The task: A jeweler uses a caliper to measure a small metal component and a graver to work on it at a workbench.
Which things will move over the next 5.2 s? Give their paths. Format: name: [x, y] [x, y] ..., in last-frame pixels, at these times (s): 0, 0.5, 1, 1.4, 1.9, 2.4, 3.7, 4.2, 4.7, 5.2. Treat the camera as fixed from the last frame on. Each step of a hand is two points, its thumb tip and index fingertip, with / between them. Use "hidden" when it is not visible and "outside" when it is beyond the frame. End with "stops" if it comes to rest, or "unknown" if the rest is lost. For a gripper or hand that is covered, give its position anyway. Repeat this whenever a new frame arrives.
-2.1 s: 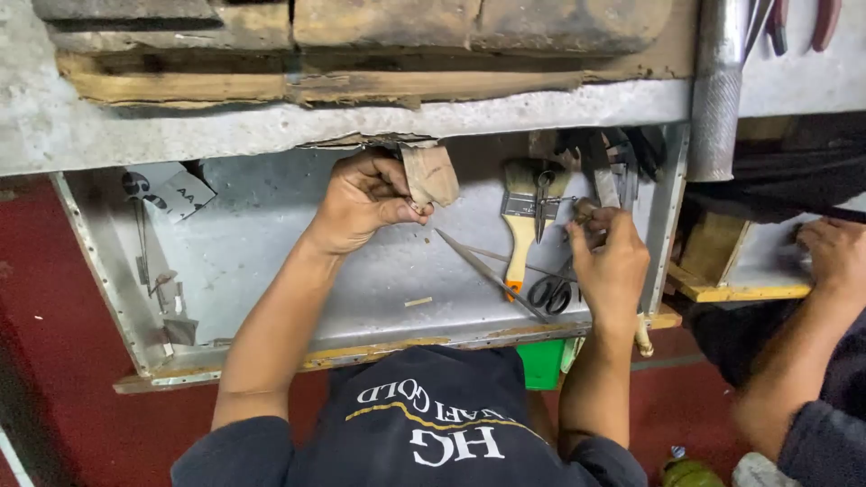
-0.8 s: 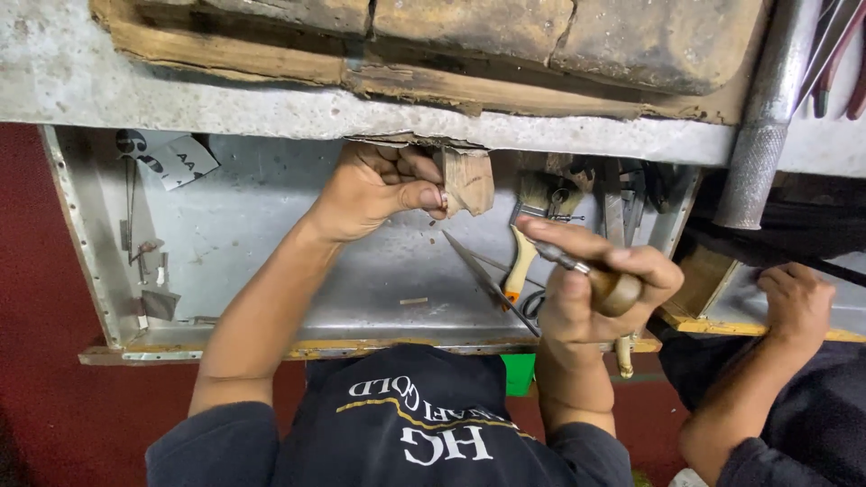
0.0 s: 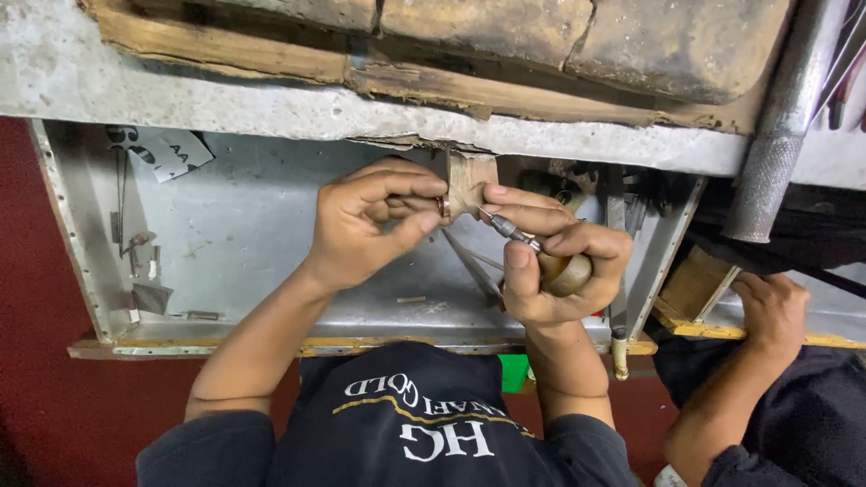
graver with round wooden handle: [549, 264] [599, 265] [592, 265] [586, 260] [564, 248] [547, 245] [535, 255] [545, 256] [577, 262] [547, 260]
left hand: [436, 216]/[439, 185] [446, 217]/[434, 203] [447, 216]/[436, 191] [441, 216]/[434, 198] [443, 214]/[434, 194] [454, 221]/[439, 192] [445, 207]/[439, 195] [443, 209]/[417, 181] [446, 210]/[419, 183] [443, 205]/[440, 194]
right hand: [515, 246]/[553, 251] [565, 251]/[615, 248] [549, 249]/[623, 230] [569, 256]/[600, 243] [530, 238]/[595, 216] [512, 236]/[572, 225] [503, 242]/[534, 243] [517, 242]/[548, 246] [549, 244]/[597, 251] [516, 247]/[550, 241]

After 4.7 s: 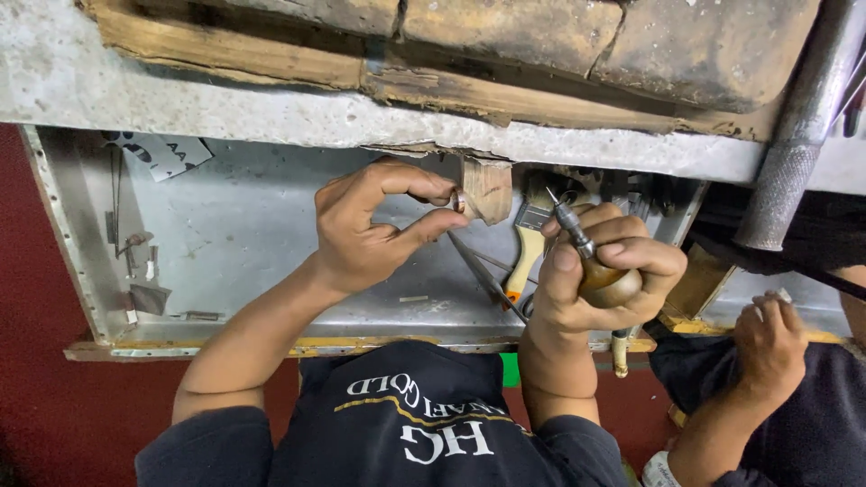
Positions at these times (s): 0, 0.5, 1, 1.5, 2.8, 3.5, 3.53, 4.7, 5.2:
graver with round wooden handle: [597, 268] [569, 267] [549, 267] [554, 267] [543, 269] [550, 272] [550, 273] [546, 272] [542, 272]
left hand: [461, 212]/[435, 185] [459, 208]/[458, 197] [456, 207]/[459, 203] [454, 209]/[456, 200] [457, 210]/[458, 199] [460, 207]/[466, 193] [460, 206]/[466, 195] [460, 202]/[463, 194] [458, 209]/[459, 199]
right hand: [568, 249]/[617, 256] [539, 254]/[571, 246] [504, 238]/[540, 243] [508, 236]/[536, 244] [497, 241]/[534, 249] [503, 241]/[537, 248] [503, 240]/[536, 246] [498, 244]/[529, 244] [495, 240]/[529, 248]

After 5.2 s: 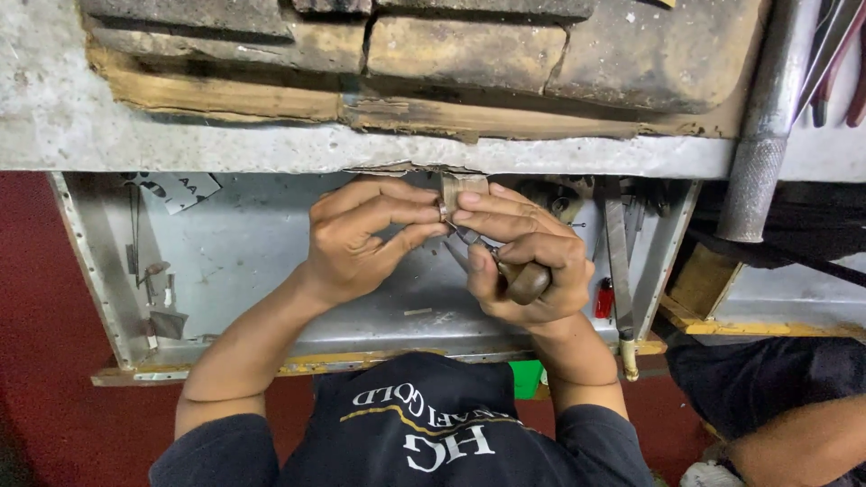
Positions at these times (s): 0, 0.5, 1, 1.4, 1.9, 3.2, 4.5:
right hand: [467, 247]/[501, 253] [467, 245]/[500, 251] [480, 249]/[505, 252] [485, 251]/[510, 256] [482, 250]/[508, 252] [477, 248]/[505, 253] [471, 252]/[508, 252]

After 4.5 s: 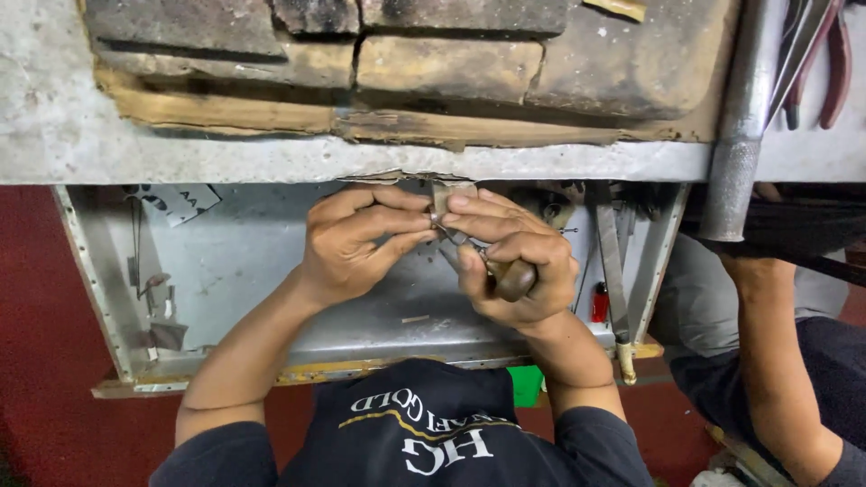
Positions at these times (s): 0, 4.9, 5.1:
graver with round wooden handle: [503, 273] hidden [775, 329]

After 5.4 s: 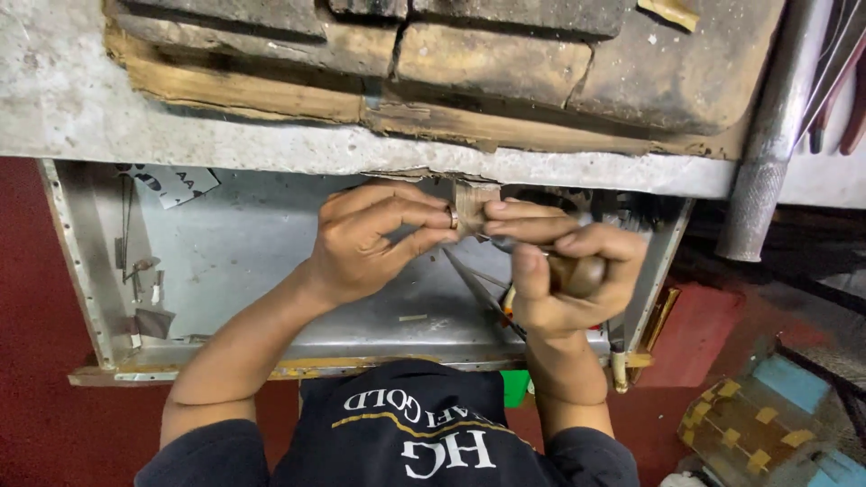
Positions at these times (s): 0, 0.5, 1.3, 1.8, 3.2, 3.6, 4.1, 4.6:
graver with round wooden handle: [568, 268] [538, 266] stops
right hand: [531, 241]/[571, 245] [502, 244]/[542, 252] stops

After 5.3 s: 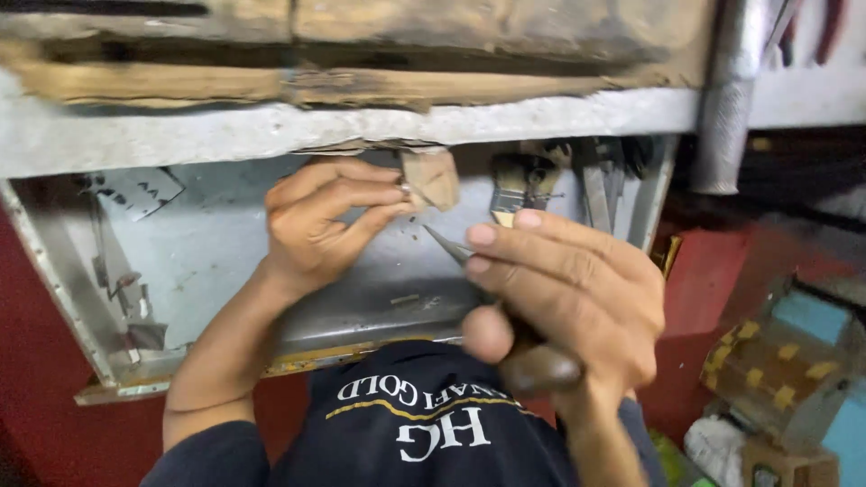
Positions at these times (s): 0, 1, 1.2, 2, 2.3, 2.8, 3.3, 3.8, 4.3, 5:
graver with round wooden handle: [536, 363] hidden hidden [563, 174] [538, 174] stops
dark metal divider caliper: hidden [540, 207] [540, 207] [540, 207] [540, 207] [540, 207] [565, 205] [592, 268] [507, 247] [505, 245]
right hand: [503, 314]/[473, 274] [572, 453]/[522, 392] [573, 439]/[522, 383] [546, 171]/[568, 163] [526, 179]/[557, 168] [536, 201]/[560, 196] [557, 211]/[577, 211] [526, 251]/[546, 240] [444, 227]/[447, 205] [459, 227]/[456, 210]

